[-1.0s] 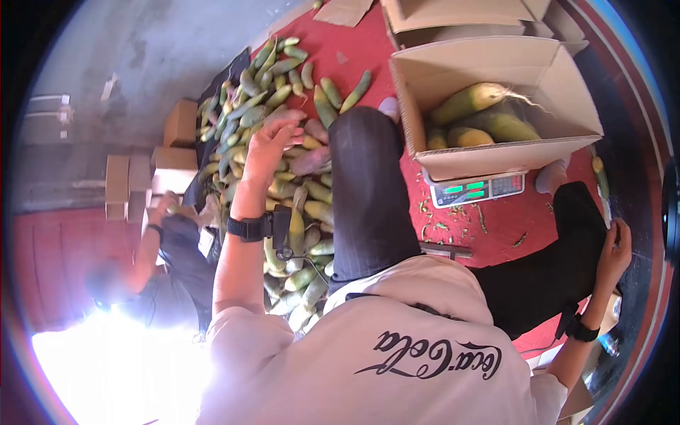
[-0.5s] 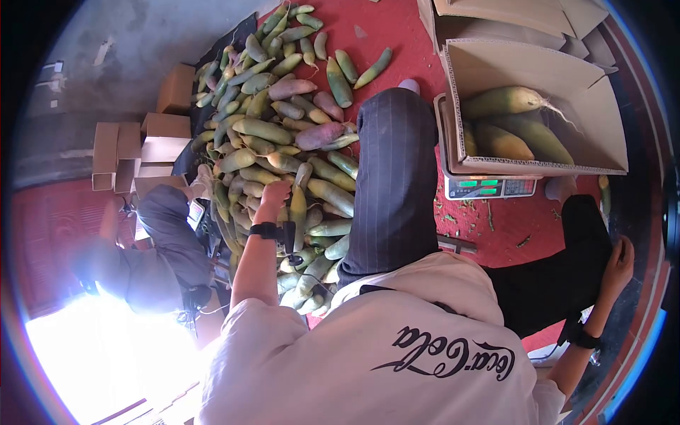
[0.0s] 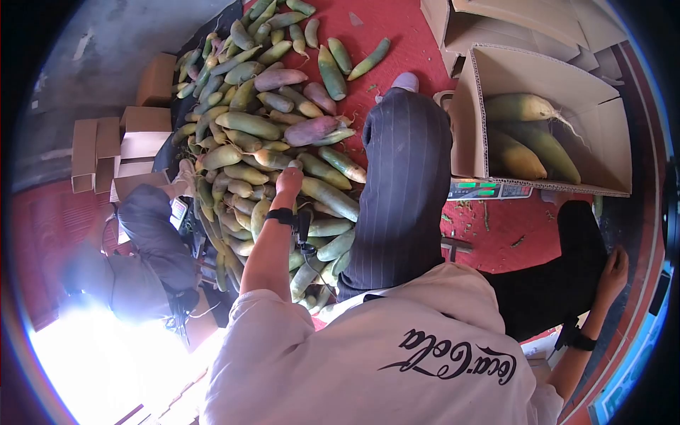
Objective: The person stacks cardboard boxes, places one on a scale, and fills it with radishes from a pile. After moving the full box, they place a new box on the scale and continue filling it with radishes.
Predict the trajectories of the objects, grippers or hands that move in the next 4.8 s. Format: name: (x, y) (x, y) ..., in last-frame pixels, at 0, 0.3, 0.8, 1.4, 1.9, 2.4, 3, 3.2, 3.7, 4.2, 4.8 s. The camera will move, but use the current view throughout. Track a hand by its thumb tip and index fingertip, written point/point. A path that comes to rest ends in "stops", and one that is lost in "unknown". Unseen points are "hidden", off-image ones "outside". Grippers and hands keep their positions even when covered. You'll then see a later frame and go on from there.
short green radish: hidden hidden hidden (283, 154) (450, 54) (498, 129) stops
left hand: (300, 176)/(296, 171) (305, 169)/(296, 155) (302, 179)/(301, 171) (266, 148)/(262, 145) (503, 66)/(487, 27) (386, 98)/(391, 88) (289, 192)/(283, 185) (301, 205)/(284, 190) (341, 200)/(330, 188) (341, 200)/(341, 203) (285, 170)/(291, 184)

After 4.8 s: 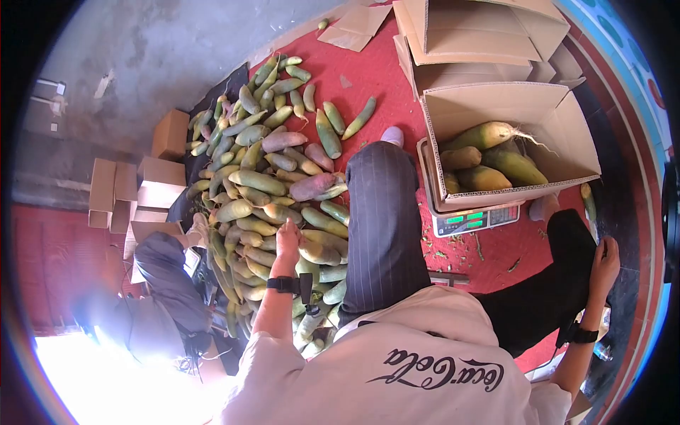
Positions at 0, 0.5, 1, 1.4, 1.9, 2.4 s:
long yellow-green radish with a thin root: (317, 251) (302, 205) (340, 242) (479, 308) (538, 320) (525, 185)
left hand: (290, 218)/(295, 229) (250, 175)/(263, 197) (138, 187)/(189, 228) (203, 210)/(300, 280) (447, 180)/(455, 288) (399, 138)/(412, 118)
right hand: (604, 242)/(605, 239) (605, 243)/(606, 240) (605, 243)/(607, 239) (599, 241)/(602, 236) (466, 316)/(466, 253) (562, 257)/(569, 226)

